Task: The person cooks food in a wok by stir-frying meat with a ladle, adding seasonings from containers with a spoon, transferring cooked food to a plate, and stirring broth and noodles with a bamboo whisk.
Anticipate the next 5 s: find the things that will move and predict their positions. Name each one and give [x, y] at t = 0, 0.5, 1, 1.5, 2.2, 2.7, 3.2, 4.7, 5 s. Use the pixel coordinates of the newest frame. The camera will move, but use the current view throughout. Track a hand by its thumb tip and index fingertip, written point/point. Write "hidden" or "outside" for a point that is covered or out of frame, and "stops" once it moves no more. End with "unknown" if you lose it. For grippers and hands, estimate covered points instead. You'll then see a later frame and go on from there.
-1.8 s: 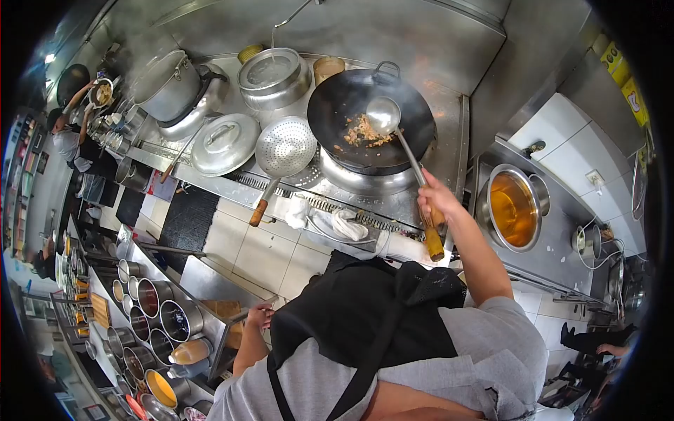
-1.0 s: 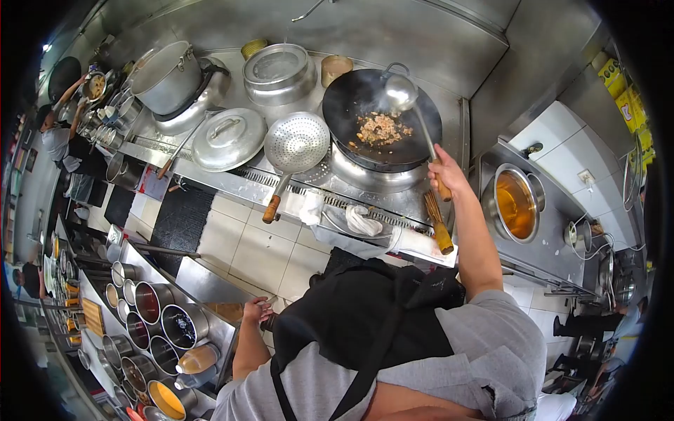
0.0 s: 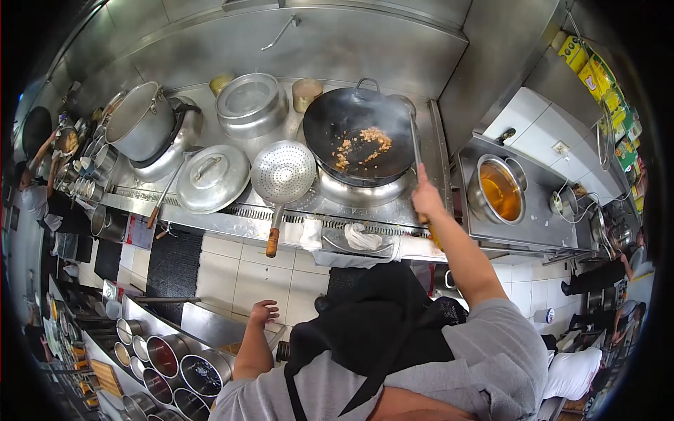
long steel ladle with wooden handle: [415, 142] [397, 171] [407, 163] [463, 188] [482, 311] [482, 313] [515, 311] [410, 171] [419, 138]
left hand: [269, 309]/[276, 303] [276, 310]/[280, 303] [302, 311]/[308, 302] [295, 302]/[303, 297] [333, 299]/[339, 297] [341, 321]/[347, 319] [343, 313]/[351, 312] [276, 318]/[280, 310] [294, 304]/[296, 295]
right hand: [420, 191]/[423, 163] [436, 225]/[425, 197] [444, 216]/[439, 188] [470, 276]/[482, 249] [468, 342]/[477, 330] [474, 342]/[480, 329] [505, 356]/[510, 342] [465, 225]/[450, 197] [432, 184]/[431, 157]

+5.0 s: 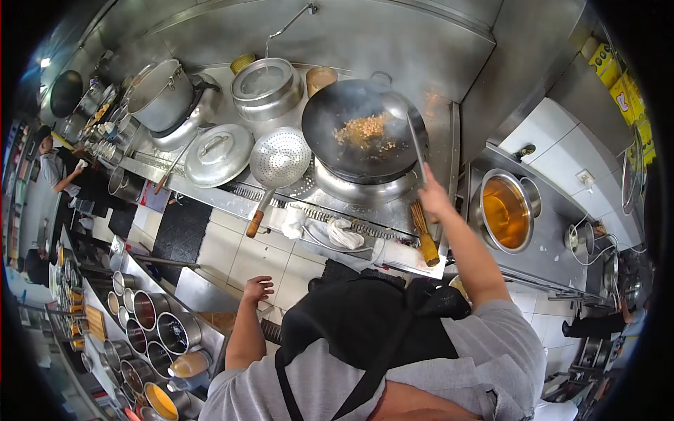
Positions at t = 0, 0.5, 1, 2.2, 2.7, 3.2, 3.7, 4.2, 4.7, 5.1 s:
long steel ladle with wooden handle: [415, 139] [406, 143] [429, 147] [316, 95] [406, 140] [366, 101] [226, 175] [159, 185] [127, 183] [105, 197]
small metal seasoning spoon: hidden hidden hidden hidden hidden hidden hidden [106, 296] [116, 282] [108, 305]
left hand: [265, 286]/[270, 278] [288, 342]/[292, 334] [285, 331]/[289, 322] [236, 304]/[240, 296] [240, 281]/[241, 273] [251, 354]/[250, 349] [201, 358]/[203, 355] [124, 292]/[126, 291] [124, 284]/[123, 288] [111, 312]/[114, 313]
right hand: [423, 191]/[427, 162] [416, 181]/[416, 157] [450, 210]/[450, 181] [334, 132]/[342, 114] [436, 222]/[434, 190] [386, 180]/[389, 154] [257, 202]/[248, 203] [188, 209]/[186, 206] [147, 188]/[149, 187] [124, 198]/[126, 197]

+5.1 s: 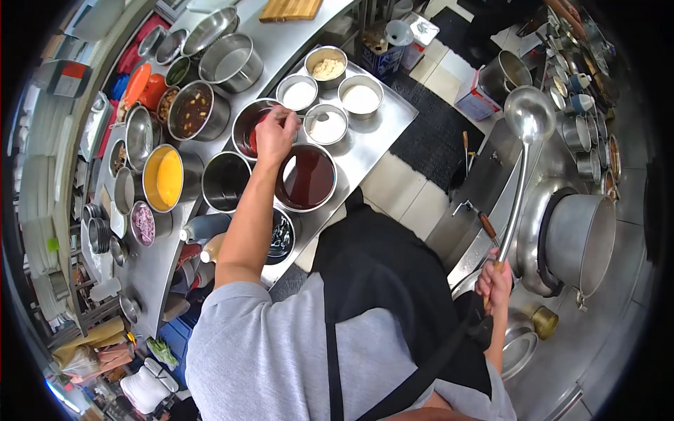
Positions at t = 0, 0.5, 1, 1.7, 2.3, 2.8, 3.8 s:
long steel ladle with wooden handle: [520, 184] [507, 128] [479, 120] [474, 124] [473, 125] [460, 126] [463, 135]
small metal seasoning spoon: [304, 117] [307, 120] [301, 107] [305, 61] [303, 65] [306, 56] [338, 90]
left hand: [294, 113]/[293, 115] [294, 119]/[295, 123] [283, 106]/[283, 110] [294, 56]/[294, 60] [291, 62]/[293, 65] [290, 52]/[290, 55] [327, 82]/[328, 86]
right hand: [490, 265]/[493, 251] [506, 210]/[505, 199] [517, 199]/[510, 178] [505, 206]/[502, 180] [497, 209]/[498, 183] [494, 207]/[491, 177] [493, 219]/[492, 188]

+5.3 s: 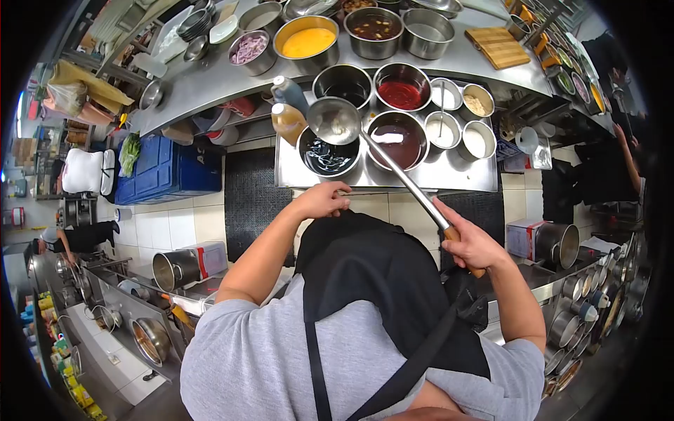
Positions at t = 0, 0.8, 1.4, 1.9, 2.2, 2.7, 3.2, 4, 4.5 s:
long steel ladle with wooden handle: [386, 161] [356, 175] [334, 196] [251, 319] [192, 393] [190, 375] [194, 377] [190, 375] [194, 385]
left hand: [347, 203]/[350, 193] [263, 180]/[269, 174] [215, 188]/[217, 190] [256, 128]/[259, 128] [247, 170]/[250, 170] [239, 245]/[247, 248] [264, 180]/[268, 186] [269, 207]/[270, 212] [249, 229]/[252, 235]
right hand: [448, 246]/[437, 201] [403, 264]/[399, 217] [308, 300]/[341, 267] [175, 342]/[214, 347] [149, 356]/[171, 371] [174, 349]/[183, 365] [176, 351]/[184, 367] [162, 337]/[173, 357] [175, 355]/[183, 371]

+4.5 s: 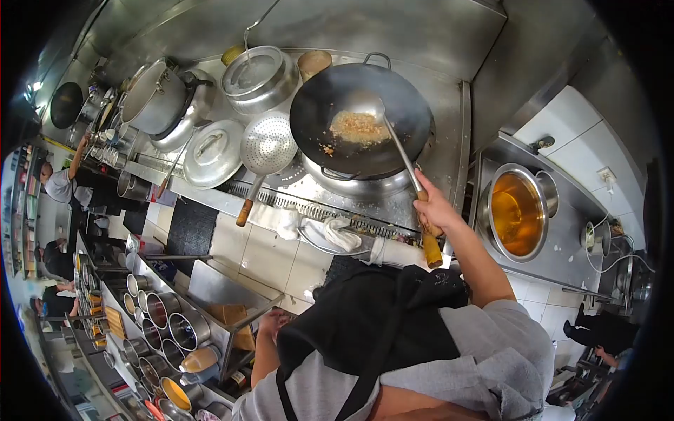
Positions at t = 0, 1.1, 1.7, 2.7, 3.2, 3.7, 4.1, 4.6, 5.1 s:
long steel ladle with wooden handle: [397, 145] [396, 150] [403, 162] [385, 155] [349, 188] [375, 168] [368, 156] [368, 150] [374, 161]
left hand: [277, 317]/[281, 310] [268, 326]/[271, 317] [266, 320]/[270, 312] [271, 322]/[276, 316] [268, 322]/[274, 316] [256, 310]/[263, 305] [261, 315]/[269, 307] [267, 316]/[271, 310] [279, 318]/[284, 313]
right hand: [417, 205]/[418, 170] [406, 215]/[415, 178] [413, 217]/[421, 184] [402, 218]/[406, 179] [400, 263]/[390, 218] [385, 217]/[397, 183] [372, 203]/[385, 170] [384, 199]/[390, 165] [400, 210]/[398, 177]

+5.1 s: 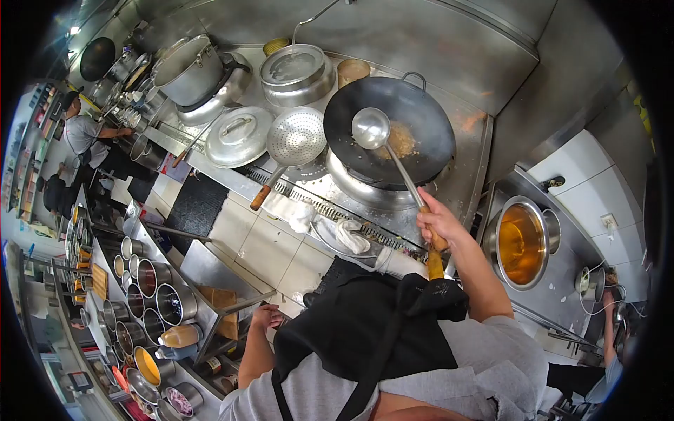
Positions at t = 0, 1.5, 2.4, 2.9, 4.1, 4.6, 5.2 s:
long steel ladle with wooden handle: [401, 168] [403, 191] [413, 178] [163, 223] [127, 334] [122, 277] [383, 145]
left hand: [272, 309]/[278, 305] [253, 302]/[261, 297] [286, 362]/[288, 355] [273, 371]/[273, 363] [233, 372]/[230, 366] [177, 334]/[173, 334] [165, 338]/[170, 342]
right hand: [418, 218]/[421, 187] [398, 242]/[416, 211] [437, 231]/[438, 202] [229, 267]/[218, 245] [143, 326]/[136, 317] [151, 284]/[150, 266] [405, 209]/[400, 170]

